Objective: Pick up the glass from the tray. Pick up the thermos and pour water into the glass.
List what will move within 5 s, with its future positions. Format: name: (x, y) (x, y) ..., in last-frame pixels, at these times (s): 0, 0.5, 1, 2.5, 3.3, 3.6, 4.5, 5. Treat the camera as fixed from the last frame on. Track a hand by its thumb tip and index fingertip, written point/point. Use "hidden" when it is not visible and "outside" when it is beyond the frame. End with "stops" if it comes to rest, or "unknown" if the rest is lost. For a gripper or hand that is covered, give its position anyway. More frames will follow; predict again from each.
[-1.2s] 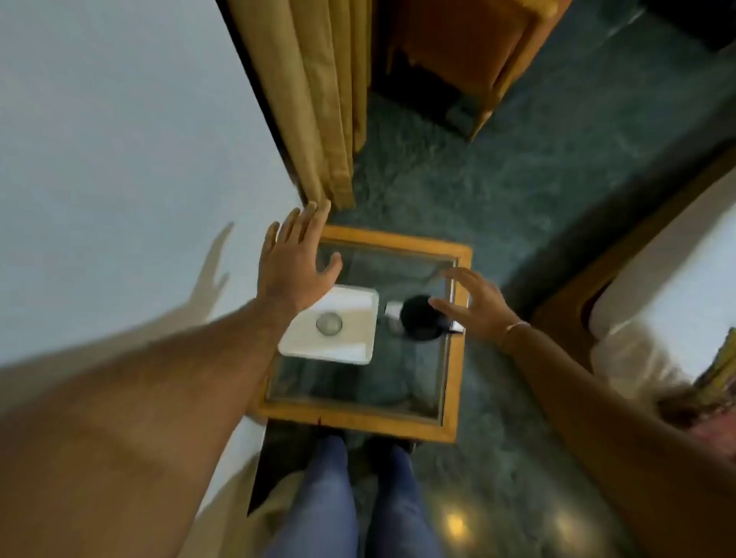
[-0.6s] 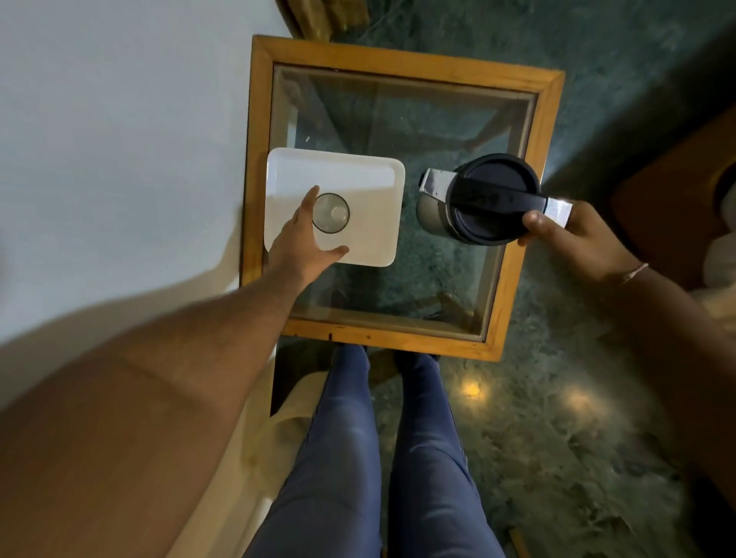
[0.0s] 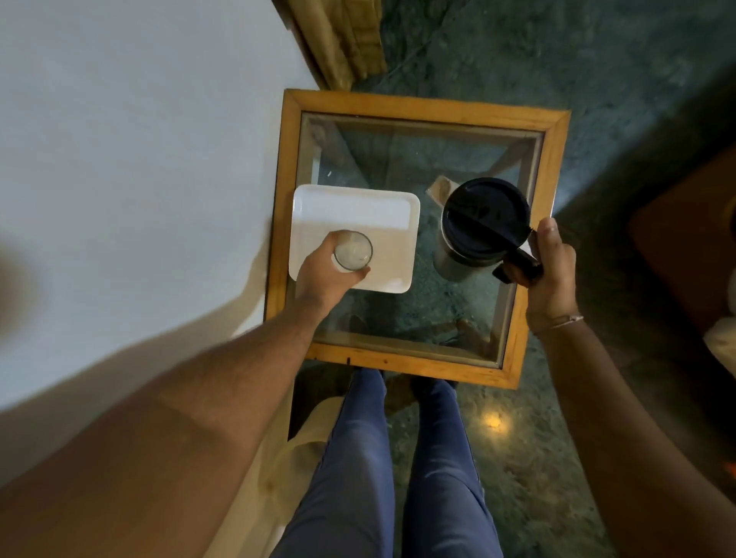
clear drinking glass: (352, 252) (320, 182) hidden hidden hidden hidden hidden hidden
steel thermos with black lid: (478, 228) (627, 130) hidden hidden hidden hidden hidden hidden
left hand: (372, 268)/(349, 234) (364, 201)/(318, 145) unknown
right hand: (539, 217)/(521, 256) outside/(724, 202) unknown

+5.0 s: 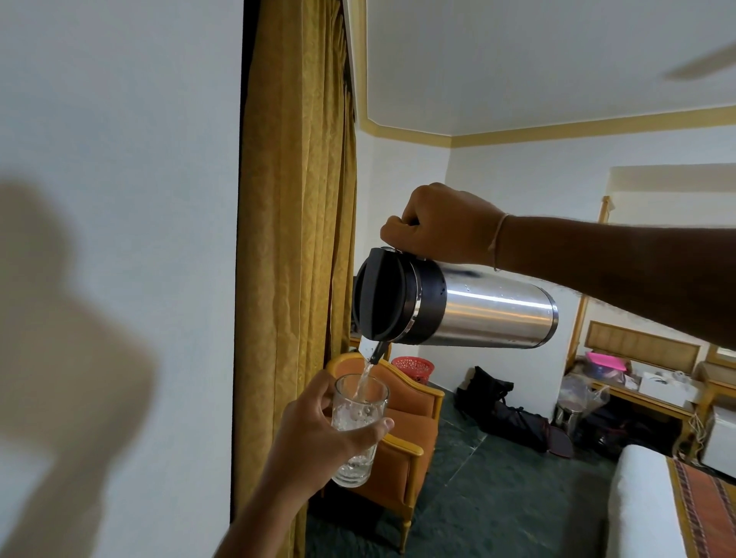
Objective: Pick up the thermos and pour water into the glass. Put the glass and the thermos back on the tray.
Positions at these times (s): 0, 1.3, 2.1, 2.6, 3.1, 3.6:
clear drinking glass: (357, 429) (350, 418) outside outside outside outside
steel thermos with black lid: (453, 304) (446, 349) outside outside outside outside
left hand: (392, 426)/(359, 394) (385, 418)/(349, 395) outside/(300, 544) outside outside outside
right hand: (384, 223)/(432, 241) (411, 244)/(446, 280) (459, 538)/outside outside outside outside

